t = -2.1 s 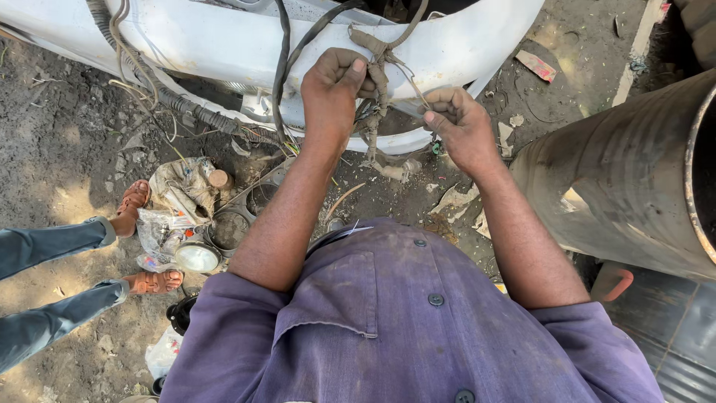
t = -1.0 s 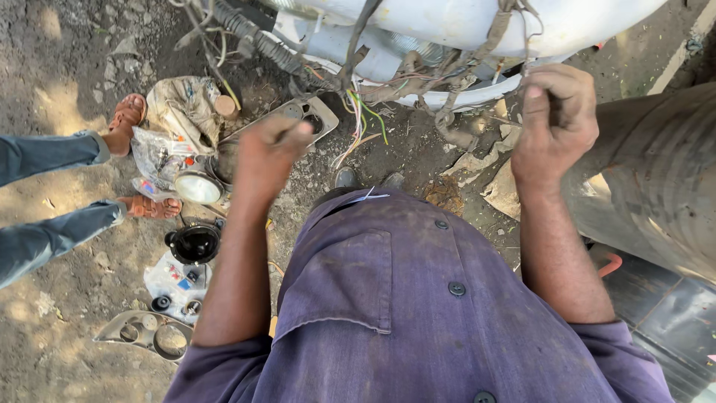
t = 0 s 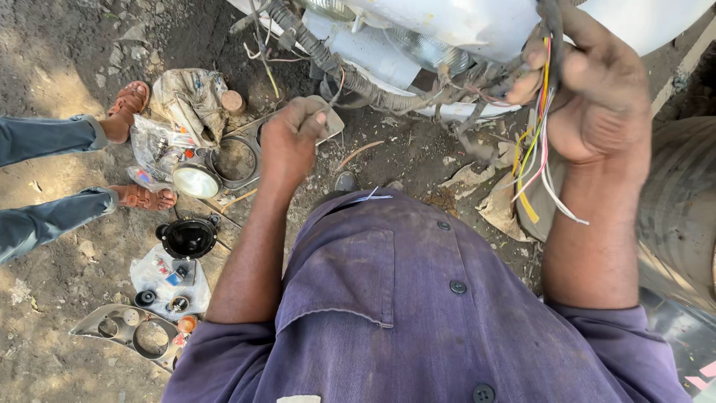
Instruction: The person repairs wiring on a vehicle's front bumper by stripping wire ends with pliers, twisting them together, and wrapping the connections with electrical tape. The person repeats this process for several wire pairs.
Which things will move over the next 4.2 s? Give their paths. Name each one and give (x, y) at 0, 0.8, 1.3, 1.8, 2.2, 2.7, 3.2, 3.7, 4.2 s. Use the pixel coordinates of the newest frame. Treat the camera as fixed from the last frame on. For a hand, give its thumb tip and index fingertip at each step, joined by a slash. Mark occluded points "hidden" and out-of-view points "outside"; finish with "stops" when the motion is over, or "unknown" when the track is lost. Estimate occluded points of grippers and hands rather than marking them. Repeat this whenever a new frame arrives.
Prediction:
black-sheathed cable bundle with multicoloured wires: (546, 90) (559, 60) (524, 77) stops
dusty grey wiring harness: (386, 98) (396, 91) (400, 86) (406, 87) (407, 88) (380, 72) (379, 61) (400, 69) (381, 69)
thin grey wire piece: hidden hidden (443, 117) (438, 160) (438, 158) (407, 116) (404, 86) (413, 131) (435, 119)
left hand: (322, 116)/(328, 111) (411, 131)/(410, 119) (418, 157)/(425, 154) (318, 121)/(317, 115) (346, 138)/(334, 109) (413, 88)/(405, 72) (401, 94)/(400, 59) (437, 98)/(447, 95) (441, 103)/(436, 94)
right hand: (575, 62)/(551, 14) (547, 62)/(568, 31) (436, 126)/(440, 103) (440, 167)/(437, 133) (438, 170)/(432, 149) (404, 140)/(408, 111) (412, 73)/(410, 74) (445, 98)/(436, 97) (427, 108)/(440, 92)

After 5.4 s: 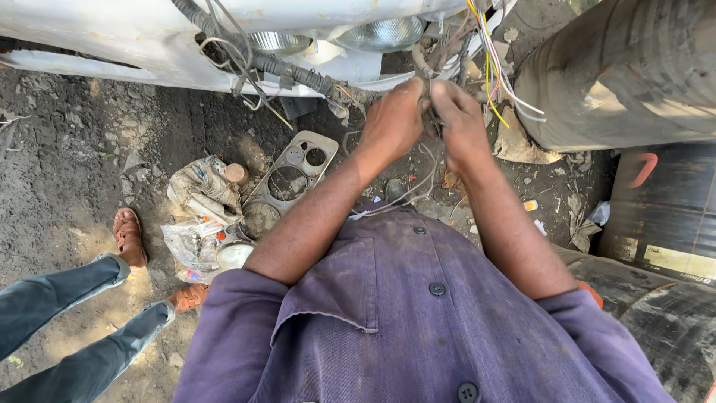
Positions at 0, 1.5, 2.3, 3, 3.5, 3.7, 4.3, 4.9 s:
black-sheathed cable bundle with multicoloured wires: (486, 39) (486, 39) (486, 39) (486, 39) (486, 39) (486, 39) (451, 59) (467, 44)
dusty grey wiring harness: (369, 98) (373, 85) (393, 80) (395, 86) (321, 102) stops
thin grey wire piece: (428, 174) (433, 174) (511, 167) (513, 161) (520, 154) (517, 149) hidden hidden
left hand: (423, 99)/(420, 93) (447, 69)/(444, 83) (421, 76)/(425, 64) (407, 101)/(430, 67) (418, 113)/(426, 83) (449, 90)/(444, 76) (439, 63)/(438, 47) (433, 32)/(412, 0)
right hand: (438, 90)/(427, 88) (443, 105)/(431, 111) (530, 159)/(518, 159) (554, 135)/(541, 133) (560, 129)/(545, 127) (549, 126)/(535, 124) (490, 128)/(489, 120) (469, 29)/(466, 21)

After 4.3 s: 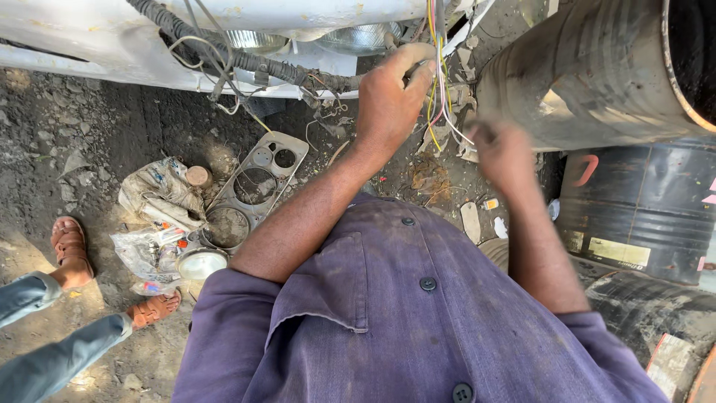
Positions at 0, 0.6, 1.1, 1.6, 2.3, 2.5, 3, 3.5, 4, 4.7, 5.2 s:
black-sheathed cable bundle with multicoloured wires: (439, 62) (446, 52) (451, 57) (449, 58) (450, 72) (450, 73) (449, 78) (449, 80) (448, 75) (448, 77) (442, 74)
left hand: (432, 63)/(431, 47) (427, 31)/outside (413, 35)/(410, 23) (424, 44)/(422, 23) (422, 51)/(428, 23) (429, 49)/(430, 26) (434, 52)/(429, 24) (426, 48)/(427, 18) (421, 61)/(430, 8) (388, 96)/(389, 81) (415, 98)/(431, 82)
right hand: (474, 130)/(473, 122) (462, 30)/(458, 22) (463, 32)/(459, 22) (460, 42)/(447, 29) (457, 69)/(441, 36) (455, 69)/(441, 39) (454, 69)/(441, 38) (450, 69)/(438, 43) (444, 59)/(446, 37) (450, 63)/(450, 43) (437, 62)/(440, 42)

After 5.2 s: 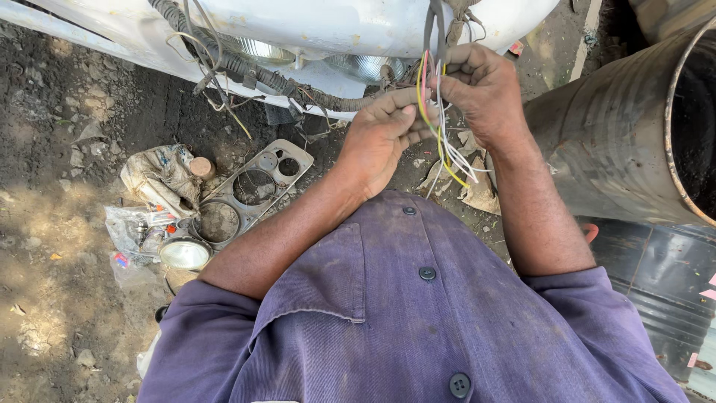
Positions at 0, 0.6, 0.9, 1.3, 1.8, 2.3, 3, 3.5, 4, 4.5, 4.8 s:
black-sheathed cable bundle with multicoloured wires: (432, 81) (406, 89) (399, 91) (389, 85) (386, 86) (409, 76) (414, 68) (420, 56) (436, 74) outside outside
left hand: (409, 108)/(425, 96) (386, 74)/(396, 97) (379, 82)/(386, 96) (396, 97)/(384, 95) (377, 98)/(375, 95) (387, 100)/(392, 82) (377, 80)/(380, 70) (338, 88)/(350, 68) (337, 58)/(346, 57) (392, 88)/(403, 78) (364, 81)/(379, 72)
right hand: (433, 79)/(438, 62) (428, 89)/(432, 71) (419, 87)/(420, 73) (393, 86)/(394, 70) (400, 106)/(395, 85) (420, 87)/(414, 87) (439, 78)/(433, 57) (464, 70)/(479, 72) (480, 82)/(476, 50) outside outside

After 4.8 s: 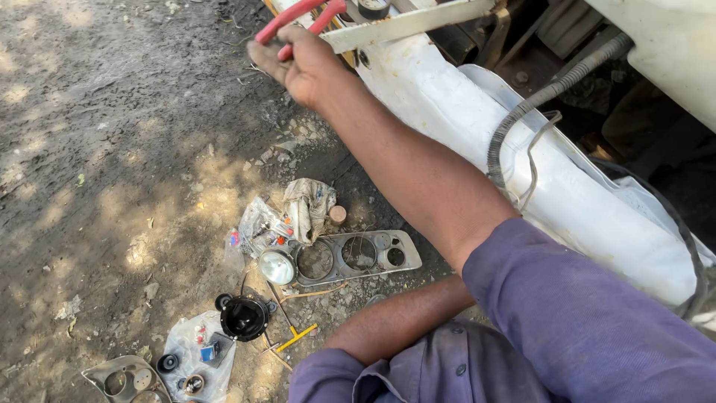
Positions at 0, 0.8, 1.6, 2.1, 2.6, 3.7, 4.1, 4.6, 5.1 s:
red-handled pliers: (313, 11) (499, 263) (595, 369) (600, 363) (587, 350) (630, 384) (602, 360) (603, 363) (631, 349)
black-sheathed cable bundle with multicoloured wires: (694, 274) (618, 301) (638, 305) (619, 297) (618, 298) (613, 293) (608, 286) (612, 295) (613, 280)
left hand: (528, 249)/(539, 244) (546, 248)/(554, 252) (617, 304)/(612, 310) (597, 307)/(604, 302) (584, 323)/(577, 315) (579, 312)/(588, 309) (568, 321)/(581, 320) (579, 330)/(578, 323) (564, 279)/(575, 286)
right hand: (284, 26)/(281, 42) (459, 357)/(456, 347) (569, 391)/(528, 343) (522, 385)/(530, 348) (539, 375)/(562, 354) (573, 402)/(600, 376) (577, 386)/(596, 373) (571, 391)/(581, 366) (541, 369)/(545, 347)

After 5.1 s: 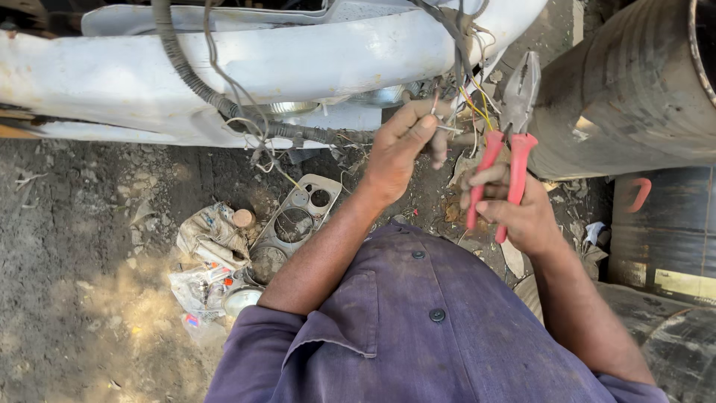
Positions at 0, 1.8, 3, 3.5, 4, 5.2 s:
black-sheathed cable bundle with multicoloured wires: (464, 90) (461, 111) (466, 99) (468, 101) (470, 101) (491, 88)
left hand: (430, 127)/(447, 121) (418, 136)/(420, 131) (450, 157)/(462, 146) (464, 164)/(462, 152) (468, 158)/(465, 150) (463, 129)/(464, 119)
right hand: (483, 209)/(474, 189) (295, 34)/(288, 20) (477, 153)/(483, 151) (472, 158)/(480, 155) (474, 156)/(482, 149) (503, 137)/(480, 143)

